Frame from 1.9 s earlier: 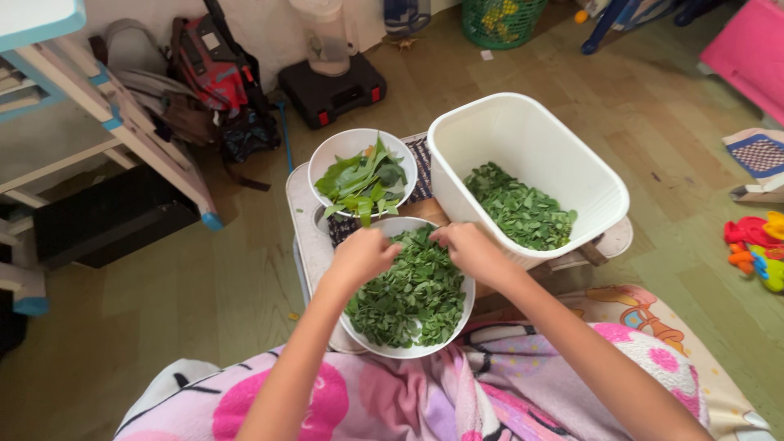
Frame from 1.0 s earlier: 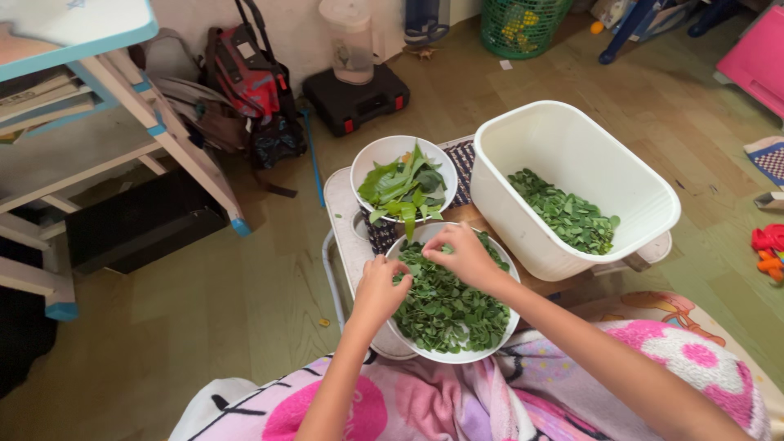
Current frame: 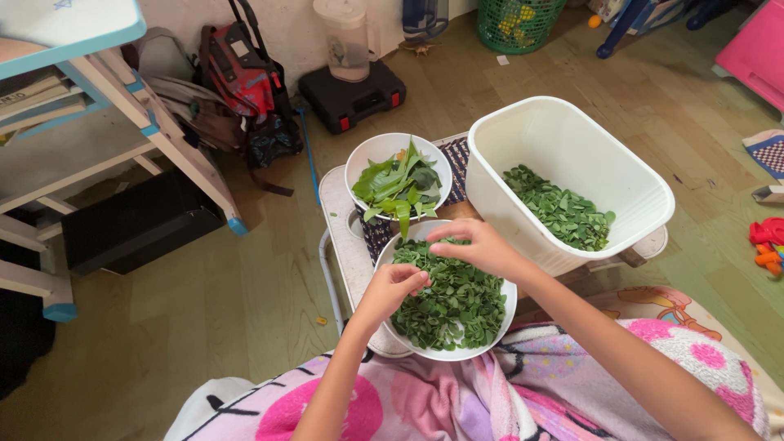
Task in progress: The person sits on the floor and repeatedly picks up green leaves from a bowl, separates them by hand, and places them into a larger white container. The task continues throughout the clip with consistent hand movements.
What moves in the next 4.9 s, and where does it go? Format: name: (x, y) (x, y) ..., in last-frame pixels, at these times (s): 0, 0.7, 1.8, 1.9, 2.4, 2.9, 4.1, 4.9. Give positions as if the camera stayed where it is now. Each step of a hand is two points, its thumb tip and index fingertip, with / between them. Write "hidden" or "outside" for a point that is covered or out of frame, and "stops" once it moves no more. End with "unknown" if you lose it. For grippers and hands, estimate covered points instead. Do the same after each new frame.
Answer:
small green leaf sprig: (428, 281) (430, 263) hidden hidden hidden hidden hidden hidden
small green leaf sprig: hidden hidden (441, 253) (434, 256) (434, 270) (424, 270) (433, 265) hidden
left hand: (426, 275)/(428, 286) (424, 272)/(425, 268) (426, 272)/(426, 266) (431, 269)/(428, 259) (431, 270)/(435, 273) (430, 269)/(430, 280) (425, 265)/(432, 271) (414, 281)/(412, 272)
right hand: (436, 252)/(430, 239) (436, 254)/(439, 256) (446, 252)/(446, 254) (443, 250)/(442, 254) (442, 242)/(440, 245) (432, 270)/(427, 264) (435, 243)/(436, 244) (463, 230)/(463, 225)

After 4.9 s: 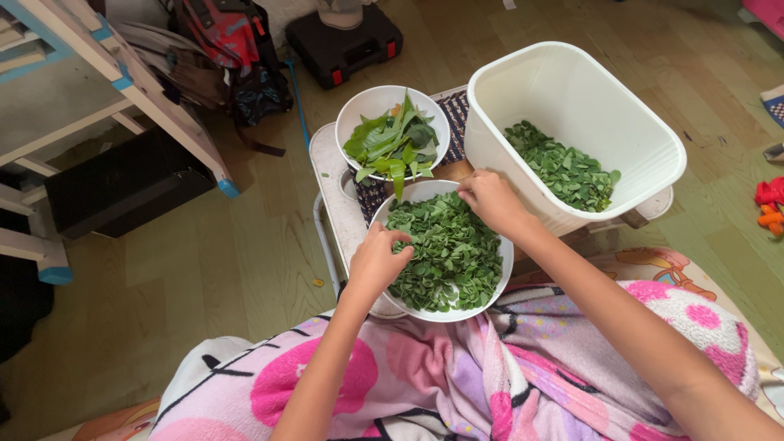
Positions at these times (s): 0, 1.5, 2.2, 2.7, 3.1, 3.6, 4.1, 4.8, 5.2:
small green leaf sprig: hidden (431, 223) (424, 220) (430, 242) (431, 248) (427, 246) (417, 245) hidden hidden
left hand: (410, 250)/(408, 241) (436, 249)/(431, 240) (435, 244)/(431, 217) (426, 231)/(439, 241) (427, 235)/(433, 247) (424, 237)/(431, 245) (419, 236)/(421, 245) (423, 229)/(434, 236) (418, 254)/(415, 251)
right hand: (462, 196)/(461, 192) (435, 218)/(432, 221) (434, 213)/(437, 216) (436, 204)/(443, 209) (456, 172)/(457, 179) (440, 207)/(438, 211) (446, 201)/(452, 201) (431, 215)/(427, 217) (440, 200)/(444, 203)

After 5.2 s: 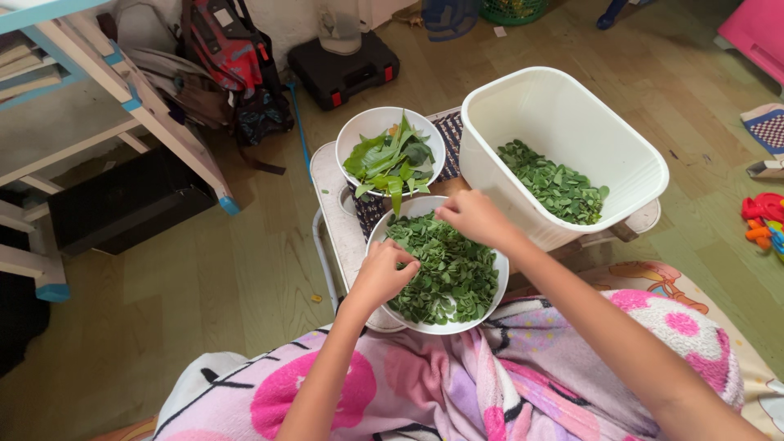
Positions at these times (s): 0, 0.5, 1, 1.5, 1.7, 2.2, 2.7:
small green leaf sprig: hidden (420, 223) (420, 230) (415, 236) (407, 240) (407, 232) hidden
left hand: (418, 266)/(415, 263) (415, 245)/(409, 238) (417, 242)/(415, 245) (415, 245)/(412, 245) (406, 241)/(404, 239) (409, 240)/(407, 237) (401, 251)/(397, 250)
right hand: (439, 214)/(443, 217) (427, 218)/(426, 221) (428, 206)/(423, 213) (423, 237)/(403, 217) (436, 216)/(424, 201) (416, 235)/(423, 234) (449, 210)/(451, 207)

